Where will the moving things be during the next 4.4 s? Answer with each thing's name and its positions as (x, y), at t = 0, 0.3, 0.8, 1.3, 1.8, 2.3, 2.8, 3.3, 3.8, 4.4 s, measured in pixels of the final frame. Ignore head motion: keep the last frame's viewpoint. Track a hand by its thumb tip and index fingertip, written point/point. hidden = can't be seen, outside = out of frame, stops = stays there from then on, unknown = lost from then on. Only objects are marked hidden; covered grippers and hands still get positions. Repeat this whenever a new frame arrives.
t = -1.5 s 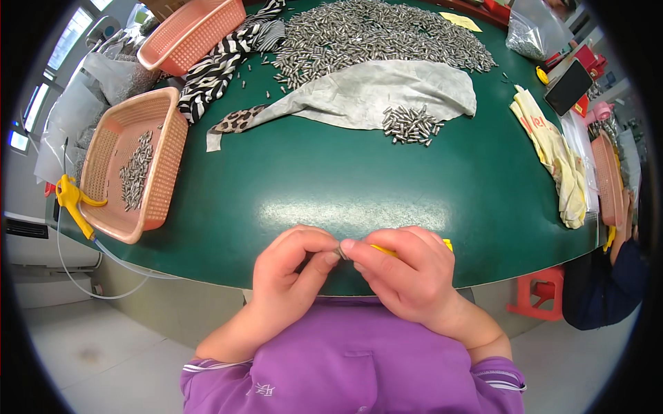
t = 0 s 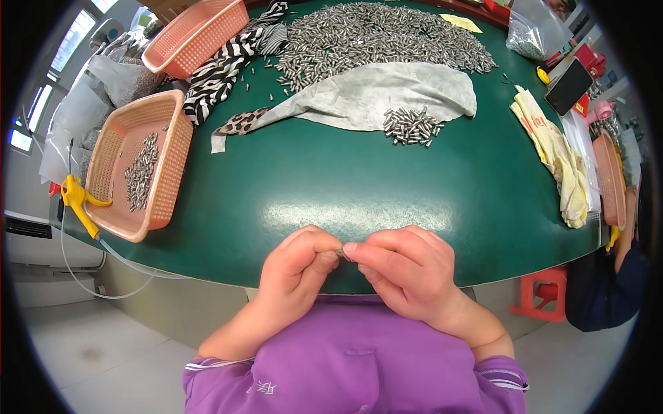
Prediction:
yellow utility knife: (394, 253) (397, 247) (394, 251) (394, 252) (403, 241) (396, 242) (397, 243) (396, 244) (397, 244) (395, 251)
small metal pin: (341, 254) (343, 252) (342, 253) (342, 253) (335, 253) (285, 233) hidden hidden hidden hidden
small metal pin: hidden hidden hidden hidden hidden hidden hidden hidden (368, 104) (317, 238)
left hand: (335, 252)/(339, 253) (337, 253)/(339, 253) (338, 253)/(340, 254) (337, 251)/(338, 254) (332, 252)/(337, 251) (274, 232)/(273, 226) (173, 152)/(172, 132) (370, 118)/(378, 109) (363, 108)/(362, 100) (318, 244)/(318, 232)
right hand: (364, 267)/(351, 247) (370, 258)/(355, 239) (367, 265)/(352, 244) (366, 266)/(352, 245) (372, 250)/(364, 230) (363, 251)/(354, 230) (358, 254)/(351, 235) (356, 258)/(349, 239) (356, 256)/(350, 237) (365, 256)/(359, 237)

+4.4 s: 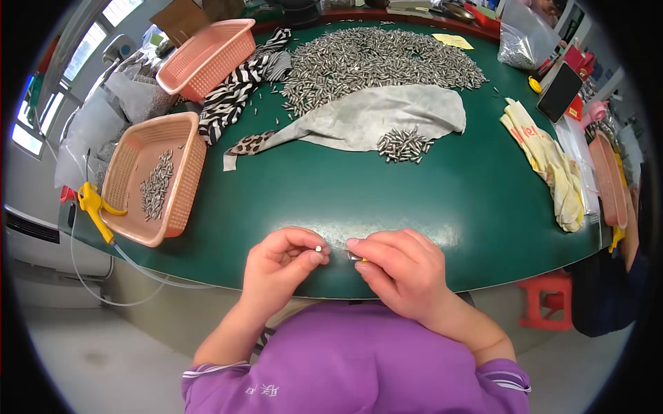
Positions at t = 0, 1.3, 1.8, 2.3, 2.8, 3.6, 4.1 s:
small metal pin: (318, 248) (336, 257) (336, 257) (335, 259) stops
left hand: (319, 254)/(318, 243) (329, 258)/(327, 252) stops
right hand: (361, 264)/(353, 246) (361, 270)/(345, 254) (363, 270)/(345, 252) (362, 270)/(345, 253) (358, 271)/(344, 254) (358, 272)/(343, 253) (352, 286)/(340, 261)

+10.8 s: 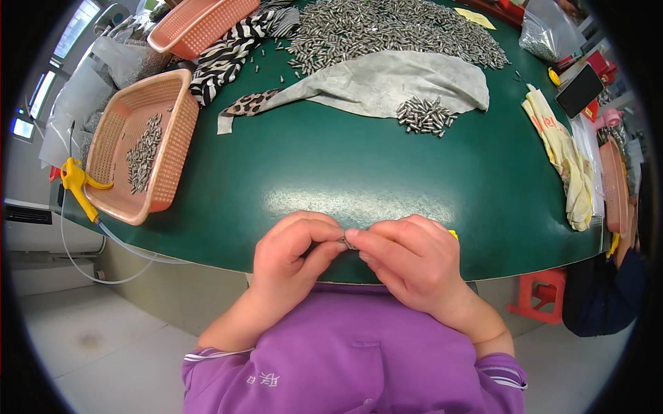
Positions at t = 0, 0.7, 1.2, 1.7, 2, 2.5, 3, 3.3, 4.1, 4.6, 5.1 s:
small metal pin: (343, 240) (345, 243) (339, 242) (341, 246) (341, 243) (236, 187) hidden hidden hidden hidden hidden
small metal pin: hidden hidden hidden hidden hidden hidden hidden hidden (348, 105) (333, 241) (332, 242)
left hand: (338, 243)/(337, 236) (340, 246)/(338, 240) (339, 245)/(330, 237) (339, 247)/(329, 240) (344, 248)/(330, 239) (235, 190)/(238, 179) (275, 109)/(275, 108) (383, 108)/(387, 98) (338, 118)/(337, 104) (328, 245)/(325, 237) (332, 252)/(327, 238)
right hand: (369, 255)/(355, 234) (370, 253)/(355, 232) (369, 256)/(356, 231) (366, 259)/(351, 237) (372, 252)/(356, 229) (371, 245)/(379, 242) (366, 254)/(371, 239) (361, 252)/(360, 233) (354, 255)/(357, 232) (371, 249)/(362, 230) (359, 260)/(346, 243)

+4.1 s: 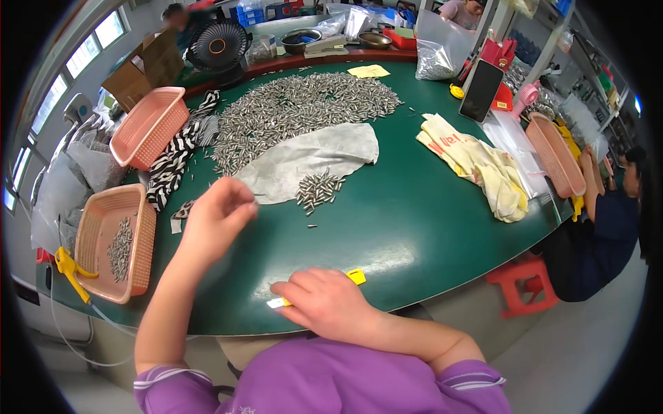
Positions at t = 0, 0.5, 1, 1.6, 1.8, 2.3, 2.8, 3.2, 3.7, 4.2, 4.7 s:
yellow utility knife: (317, 291) (312, 291) (304, 295) (302, 293) (301, 294) (303, 293) (307, 289) (303, 293) (305, 292) (309, 285) (302, 294)
small metal pin: (257, 196) (265, 300) (264, 301) (265, 301) (264, 301) (266, 301) (269, 300) (265, 300) (267, 300) (274, 305) (262, 303)
left hand: (252, 207)/(249, 197) (263, 304)/(258, 298) stops
right hand: (286, 309)/(280, 291) (292, 301)/(275, 288) (286, 311)/(268, 299) (288, 308)/(266, 295) (288, 310)/(266, 297) (289, 308)/(266, 295) (292, 303)/(268, 291) (288, 308)/(267, 295) (289, 305)/(268, 292) (292, 302)/(268, 289) (286, 309)/(267, 295)

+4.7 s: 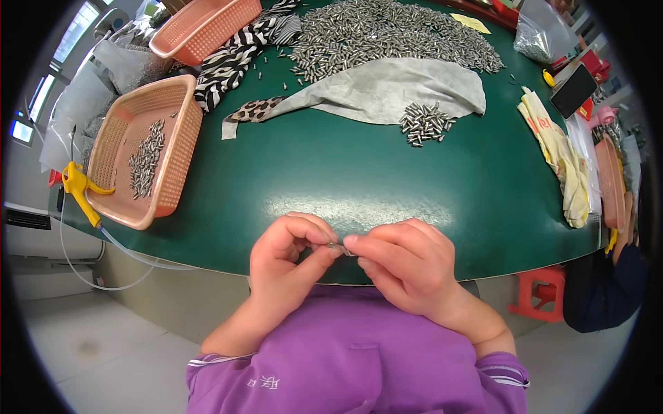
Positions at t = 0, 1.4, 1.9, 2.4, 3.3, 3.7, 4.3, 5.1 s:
small metal pin: hidden hidden hidden hidden hidden hidden (391, 132) (340, 248)
left hand: (335, 252)/(323, 239) (336, 253)/(327, 244) (336, 253)/(329, 244) (335, 253)/(329, 245) (144, 171)/(145, 150) (259, 132)/(268, 118) (384, 133)/(379, 128) (332, 252)/(332, 234)

